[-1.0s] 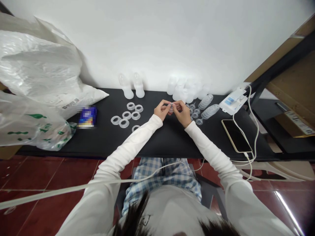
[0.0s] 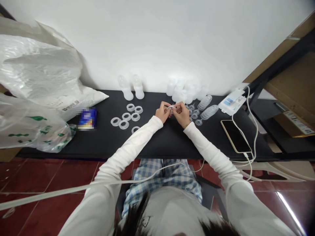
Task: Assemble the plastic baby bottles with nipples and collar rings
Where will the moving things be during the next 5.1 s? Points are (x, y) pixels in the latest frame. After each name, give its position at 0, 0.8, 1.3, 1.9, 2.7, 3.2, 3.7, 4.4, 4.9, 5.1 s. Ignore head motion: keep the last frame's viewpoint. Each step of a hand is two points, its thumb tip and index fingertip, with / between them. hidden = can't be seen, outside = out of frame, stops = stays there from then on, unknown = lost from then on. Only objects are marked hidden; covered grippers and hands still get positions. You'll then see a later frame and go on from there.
frosted baby bottle body: (170, 88) (169, 89) (162, 95) (163, 105) (167, 106) (175, 111) (178, 112) (167, 105) (164, 104) (163, 104)
white collar ring: (172, 107) (187, 101) (183, 100) (175, 104) (179, 109) (186, 112) (190, 110) (179, 104) (175, 100) (173, 101)
clear silicone nipple: (172, 109) (190, 102) (187, 101) (180, 105) (183, 110) hidden hidden (184, 103) (179, 99) (177, 100)
clear bottle cap: hidden hidden hidden hidden hidden hidden (209, 99) (208, 96) (194, 93) (181, 99)
left hand: (174, 109)/(169, 107) (171, 94)/(168, 86) (161, 98)/(158, 95) (158, 98)/(155, 102) (166, 104)/(160, 99) (176, 116)/(174, 110) (175, 120)/(176, 120) (169, 107)/(165, 100) (158, 97)/(158, 102) (158, 96)/(159, 103)
right hand: (171, 108)/(174, 107) (194, 96)/(189, 100) (188, 98)/(186, 95) (179, 106)/(179, 103) (183, 102)/(182, 111) (189, 105)/(186, 110) (185, 102)/(182, 108) (204, 92)/(206, 91) (191, 94)/(189, 88) (175, 104)/(172, 98)

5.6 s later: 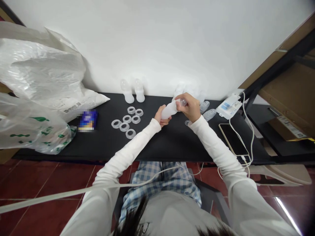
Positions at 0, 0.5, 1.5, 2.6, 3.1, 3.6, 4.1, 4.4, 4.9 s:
frosted baby bottle body: (169, 110) (168, 108) hidden (151, 94) stops
white collar ring: (176, 105) (177, 103) hidden (151, 88) stops
white collar ring: (130, 134) (130, 134) (130, 134) (169, 109) (169, 110) stops
clear silicone nipple: hidden hidden (189, 122) (177, 108) (169, 113) stops
clear bottle cap: (182, 103) (183, 102) hidden (151, 83) stops
left hand: (165, 101)/(170, 112) (166, 101)/(165, 107) unknown
right hand: (174, 100)/(173, 100) (178, 99)/(178, 100) (186, 124)/(183, 121) (172, 106)/(172, 105) (170, 109)/(170, 108) (168, 111)/(171, 111) (169, 112)/(171, 110) (169, 114)/(170, 111) (170, 111)/(172, 110)

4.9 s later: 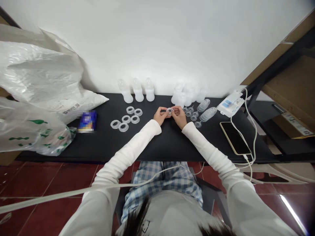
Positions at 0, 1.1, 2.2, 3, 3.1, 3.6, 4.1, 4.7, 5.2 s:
frosted baby bottle body: (181, 100) (181, 100) (181, 100) (180, 102) (180, 101) (165, 108) (162, 112) (162, 114) (164, 112)
white collar ring: (170, 111) (171, 111) (172, 110) (186, 99) (187, 99) (178, 105) (173, 109) (172, 112) (175, 113)
clear silicone nipple: (170, 113) (171, 112) (173, 111) (188, 100) (190, 101) (183, 104) (178, 109) (177, 112) (180, 114)
left hand: (171, 111)/(166, 110) (172, 110)/(168, 111) (173, 110)/(168, 112) (185, 107)/(176, 103) (185, 106)/(176, 103) (167, 112)/(164, 104) (159, 103)/(159, 110) (158, 102)/(159, 112) (162, 106)/(162, 108)
right hand: (169, 110)/(172, 109) (169, 113)/(169, 111) (169, 111)/(169, 112) (190, 98)/(187, 92) (190, 98)/(191, 91) (180, 106)/(180, 100) (174, 113)/(176, 107) (173, 116)/(176, 111) (180, 106)/(177, 107)

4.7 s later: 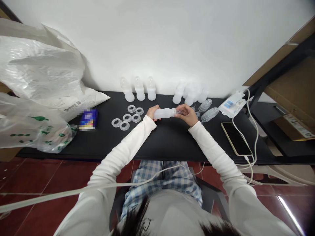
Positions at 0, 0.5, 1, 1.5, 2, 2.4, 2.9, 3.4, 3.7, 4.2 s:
frosted baby bottle body: (163, 113) (166, 112) (172, 114) (169, 110) (164, 109) (164, 109) (165, 113) (170, 114) (170, 119) (167, 111)
white collar ring: (173, 112) (177, 113) (184, 113) (180, 108) (175, 107) (174, 108) (175, 111) (183, 114) (183, 117) (181, 108)
clear silicone nipple: (179, 112) (181, 114) (183, 111) (186, 109) (180, 107) (179, 108) hidden hidden hidden hidden
clear bottle cap: (209, 102) (209, 102) (209, 102) (210, 99) (211, 97) (184, 106) (181, 111) (189, 115) (187, 117) (186, 108)
left hand: (160, 101)/(160, 111) (164, 105)/(163, 108) (173, 117)/(171, 110) (171, 114)/(168, 107) (160, 103)/(160, 106) (159, 101)/(160, 107) (162, 105)/(164, 113) (168, 104)/(165, 111) (173, 117)/(166, 111) (170, 115)/(163, 106)
right hand: (174, 116)/(178, 110) (182, 105)/(179, 107) (184, 108)/(181, 111) (197, 95)/(195, 98) (205, 96)/(206, 93) (179, 110)/(178, 105) (180, 115)/(176, 111) (187, 113)/(183, 110) (180, 107)/(185, 117) (189, 98)/(187, 107)

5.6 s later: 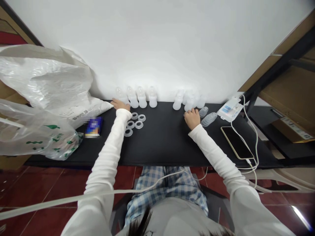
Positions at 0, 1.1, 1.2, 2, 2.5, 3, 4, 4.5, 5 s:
frosted baby bottle body: (178, 101) (168, 101) (166, 101) (165, 105) stops
white collar ring: (142, 118) (142, 118) (142, 118) (165, 117) (172, 115) (175, 115) (174, 115) stops
clear silicone nipple: hidden hidden hidden (182, 114) (177, 117) (176, 117) (174, 118) (172, 119) (172, 120)
right hand: (186, 115)/(186, 115) (185, 115)/(184, 112) (184, 116)/(183, 114) (182, 117)/(181, 114) (177, 114)/(176, 113) (174, 115)/(178, 112) (173, 115)/(174, 115) (171, 118)/(175, 117) (171, 117)/(175, 117)

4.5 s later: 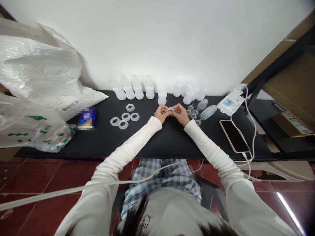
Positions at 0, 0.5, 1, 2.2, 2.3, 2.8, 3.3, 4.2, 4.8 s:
frosted baby bottle body: (162, 96) (162, 96) (162, 96) (162, 96) (162, 96) (162, 97) (164, 104) (165, 106) (164, 108)
white collar ring: (170, 109) (170, 109) (171, 109) (170, 108) (170, 108) (175, 104) (180, 102) (174, 106) (174, 108)
clear silicone nipple: (170, 112) (170, 113) (171, 111) (172, 105) (173, 104) (180, 105) (184, 104) (180, 106) (178, 109)
left hand: (171, 112)/(167, 110) (171, 111)/(166, 110) (172, 109)/(167, 109) (170, 107)/(166, 105) (169, 108)/(165, 104) (165, 105)/(159, 98) (159, 102)/(160, 101) (160, 98)/(160, 105) (162, 99)/(160, 103)
right hand: (169, 111)/(173, 110) (169, 110)/(173, 110) (169, 111)/(172, 108) (175, 105)/(172, 104) (173, 106)/(171, 106) (178, 103)/(180, 103) (184, 99)/(183, 101) (176, 107)/(177, 104) (173, 109)/(173, 103)

